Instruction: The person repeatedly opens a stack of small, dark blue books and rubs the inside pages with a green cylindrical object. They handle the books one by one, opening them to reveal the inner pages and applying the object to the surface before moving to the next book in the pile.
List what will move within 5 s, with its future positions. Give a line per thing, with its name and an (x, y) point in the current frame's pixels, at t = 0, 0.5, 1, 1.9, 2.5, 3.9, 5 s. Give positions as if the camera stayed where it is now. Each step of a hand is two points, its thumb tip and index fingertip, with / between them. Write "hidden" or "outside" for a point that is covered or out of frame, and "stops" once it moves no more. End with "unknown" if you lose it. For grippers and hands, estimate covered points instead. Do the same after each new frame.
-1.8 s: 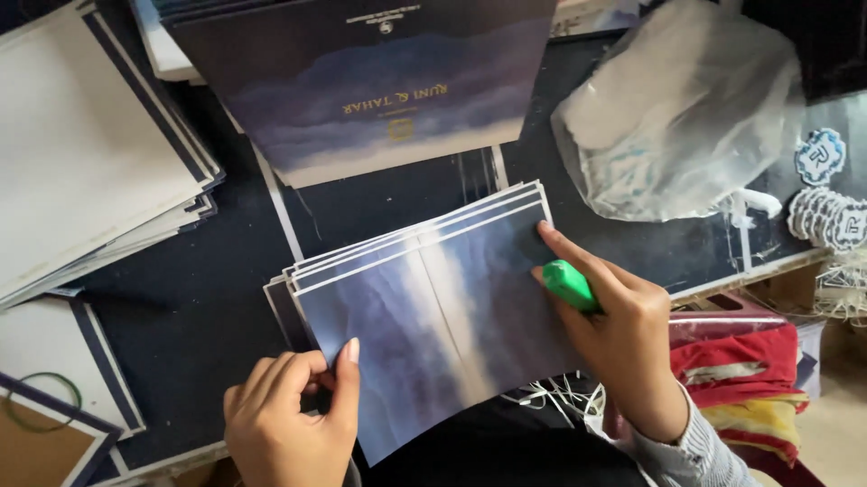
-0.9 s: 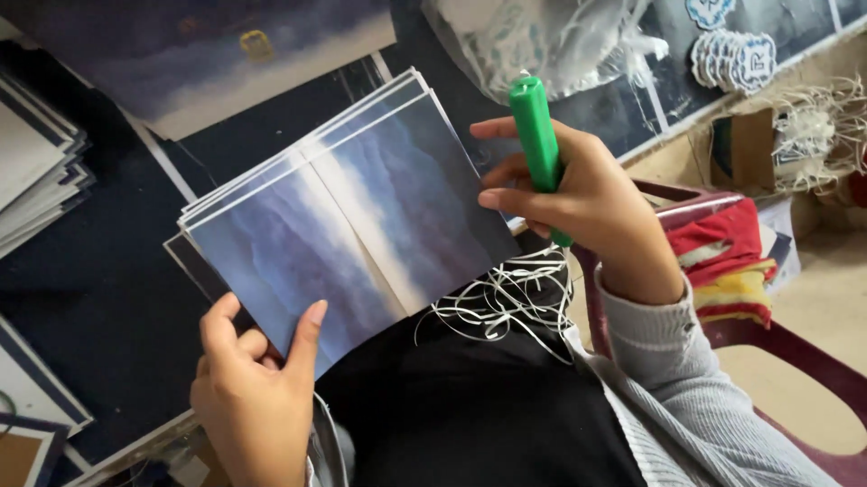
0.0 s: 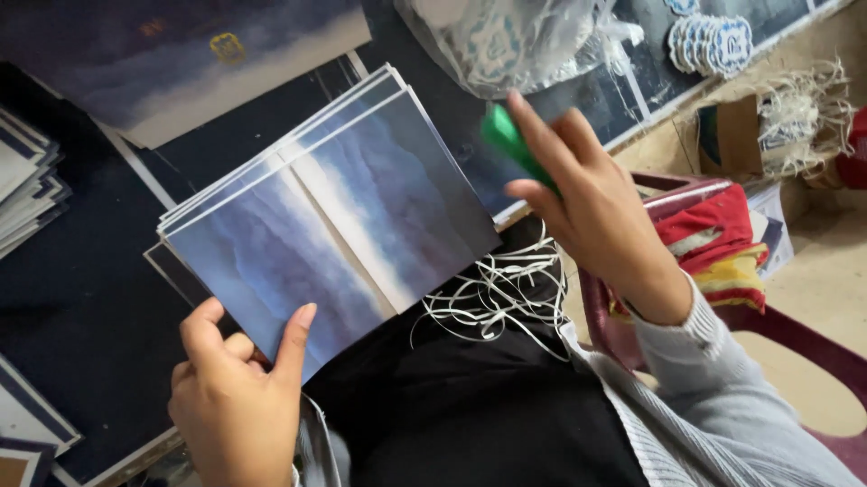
green utility cutter: (515, 146) (361, 81) (237, 234) (721, 104) (228, 222) (304, 260) (483, 278)
blue gatefold invitation card: (333, 230) (337, 238) (344, 221) (386, 219) (312, 266) (267, 333) (267, 333)
navy cover board with brown backing: (203, 54) (203, 54) (203, 54) (203, 54) (203, 54) outside (252, 144)
left hand: (312, 314)/(220, 312) (319, 324)/(255, 363) (305, 365)/(245, 373) (390, 290)/(385, 255) (245, 444)/(102, 433) (153, 20)/outside (247, 176)/(225, 233)
right hand: (504, 200)/(505, 121) (376, 100)/(345, 96) (227, 250)/(140, 262) (677, 147)/(755, 121) (280, 248)/(272, 244) (323, 249)/(261, 209) (486, 292)/(430, 213)

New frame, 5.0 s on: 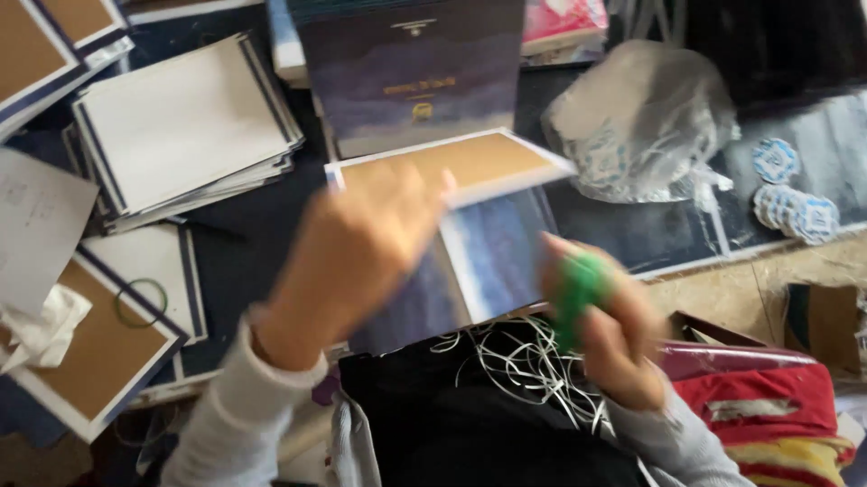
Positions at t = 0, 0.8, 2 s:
green utility cutter: (576, 298) (485, 266) (467, 357)
blue gatefold invitation card: (183, 122) (169, 126) (488, 217)
navy cover board with brown backing: (454, 166) (442, 251) (371, 248)
left hand: (443, 184)/(412, 214) (155, 180)/(91, 196) (418, 347)/(429, 275)
right hand: (578, 304)/(547, 244) (469, 277)/(466, 242) (470, 332)/(468, 312)

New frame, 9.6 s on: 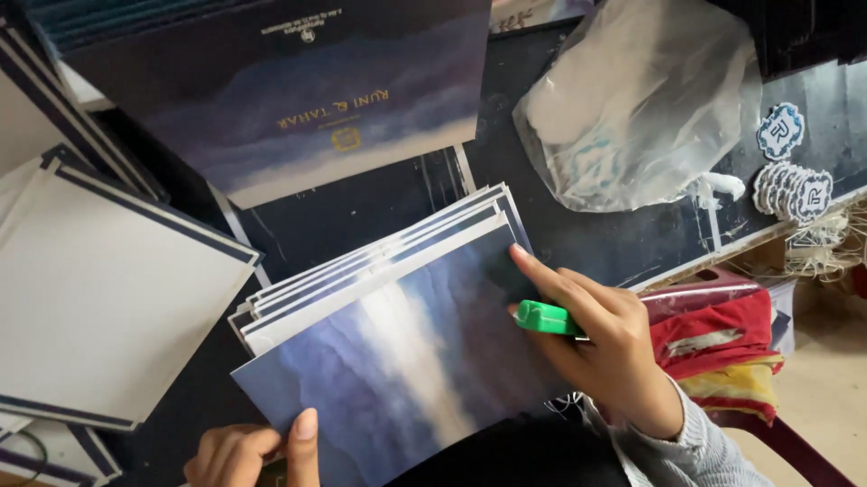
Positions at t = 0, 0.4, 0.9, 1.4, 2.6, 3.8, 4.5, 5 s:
green utility cutter: (549, 319) (543, 305) (541, 301) (556, 289) (529, 293) (490, 249) (338, 381) (527, 389)
blue gatefold invitation card: (406, 358) (407, 345) (402, 347) (415, 352) (412, 360) (412, 353) (400, 353) (399, 378)
left hand: (306, 407)/(287, 449) (306, 397)/(289, 435) (310, 389)/(294, 431) (311, 382)/(291, 444) (321, 380)/(298, 431) (385, 414)/(283, 455) outside/(246, 474) (392, 484)/(267, 447)
right hand: (517, 309)/(519, 254) (513, 301)/(513, 248) (511, 300)/(512, 248) (518, 285)/(522, 243) (506, 301)/(505, 246) (502, 249)/(472, 241) (308, 382)/(234, 403) (504, 413)/(529, 346)

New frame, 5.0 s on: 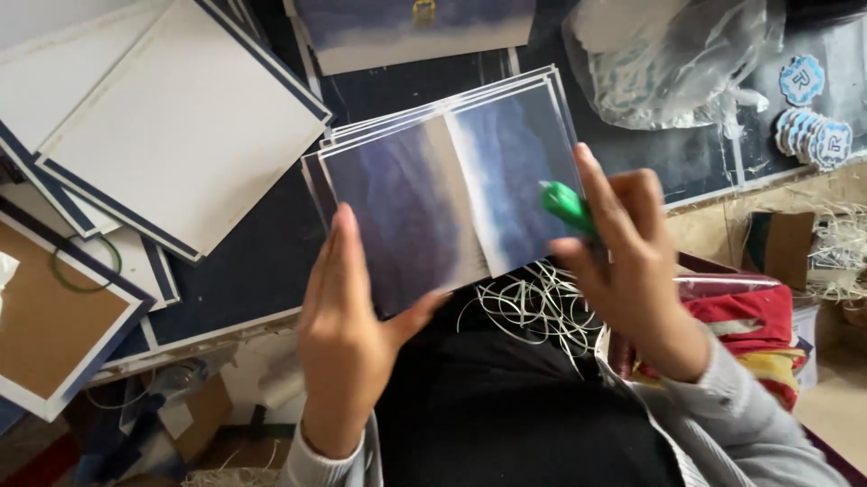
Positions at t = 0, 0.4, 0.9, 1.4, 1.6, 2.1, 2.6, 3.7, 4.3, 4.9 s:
green utility cutter: (572, 211) (587, 160) (527, 204) (401, 211) (435, 124) (521, 215) (617, 129) (490, 199) (624, 205) (437, 384)
blue gatefold invitation card: (458, 196) (437, 209) (439, 211) (467, 198) (461, 201) (485, 193) (470, 188) (466, 200) hidden hidden
blue gatefold invitation card: (183, 124) (183, 124) (183, 124) (183, 124) (183, 124) (183, 124) (183, 124) (183, 124) (183, 124) (172, 209)
navy cover board with brown backing: (420, 27) (420, 27) (420, 27) (420, 27) (420, 27) (420, 27) (420, 27) outside (488, 188) (488, 188)
left hand: (439, 296)/(344, 224) (367, 288)/(341, 283) (370, 277)/(371, 277) (381, 280)/(324, 256) (380, 282)/(352, 269) (428, 308)/(352, 207) (417, 205)/(371, 180) (397, 5)/outside (275, 223)/(207, 209) (245, 300)/(197, 281)
right hand: (547, 242)/(578, 164) (606, 187)/(604, 125) (511, 224)/(534, 160) (436, 241)/(394, 187) (466, 154)/(441, 107) (558, 260)/(522, 213) (625, 125)/(601, 98) (506, 199)/(470, 152) (634, 226)/(622, 191) (415, 338)/(405, 308)

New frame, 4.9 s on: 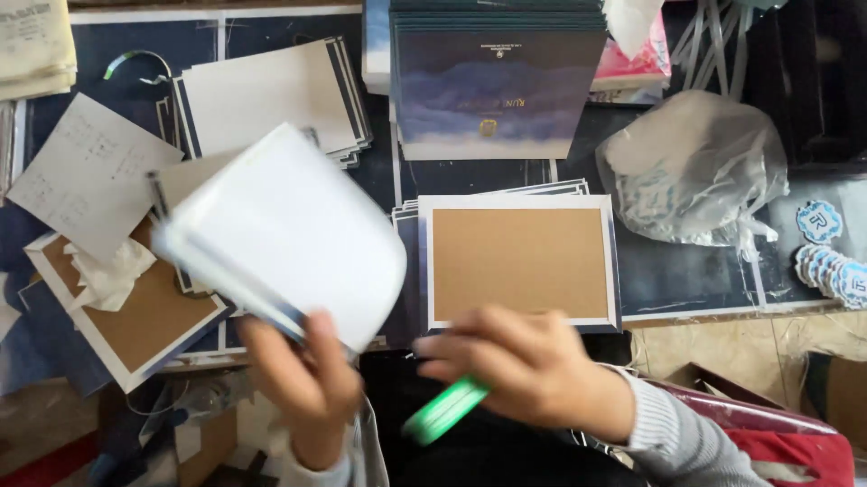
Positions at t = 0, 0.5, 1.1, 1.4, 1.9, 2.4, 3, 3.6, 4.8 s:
green utility cutter: (447, 409) (456, 441) (586, 454) (717, 409) (650, 381) (666, 388) (712, 291) (806, 305) (609, 285)
blue gatefold invitation card: (282, 241) (578, 246) (607, 358) (593, 381) (236, 252) (442, 261) (500, 286) (632, 300) (502, 251)
navy cover board with brown backing: (519, 264) (519, 264) (519, 264) (519, 264) (519, 264) (519, 264) (475, 264) (437, 264) hidden
white adhesive backing strips: hidden hidden (510, 392) (589, 363) (526, 330) hidden hidden hidden hidden
left hand: (313, 315)/(282, 295) (437, 354)/(427, 337) (514, 477)/(536, 394) (521, 389)/(528, 363) (156, 309)/(75, 281) (464, 403)/(496, 385) (379, 265)/(380, 221) (462, 332)/(462, 289) (386, 316)/(365, 352)
right hand: (436, 368)/(432, 341) (460, 389)/(462, 370) (499, 445)/(535, 441) (623, 432)/(623, 407) (625, 408)/(622, 385) (641, 443)/(611, 386) (641, 298)/(687, 230) (744, 298)/(795, 241) (579, 272)/(593, 233)

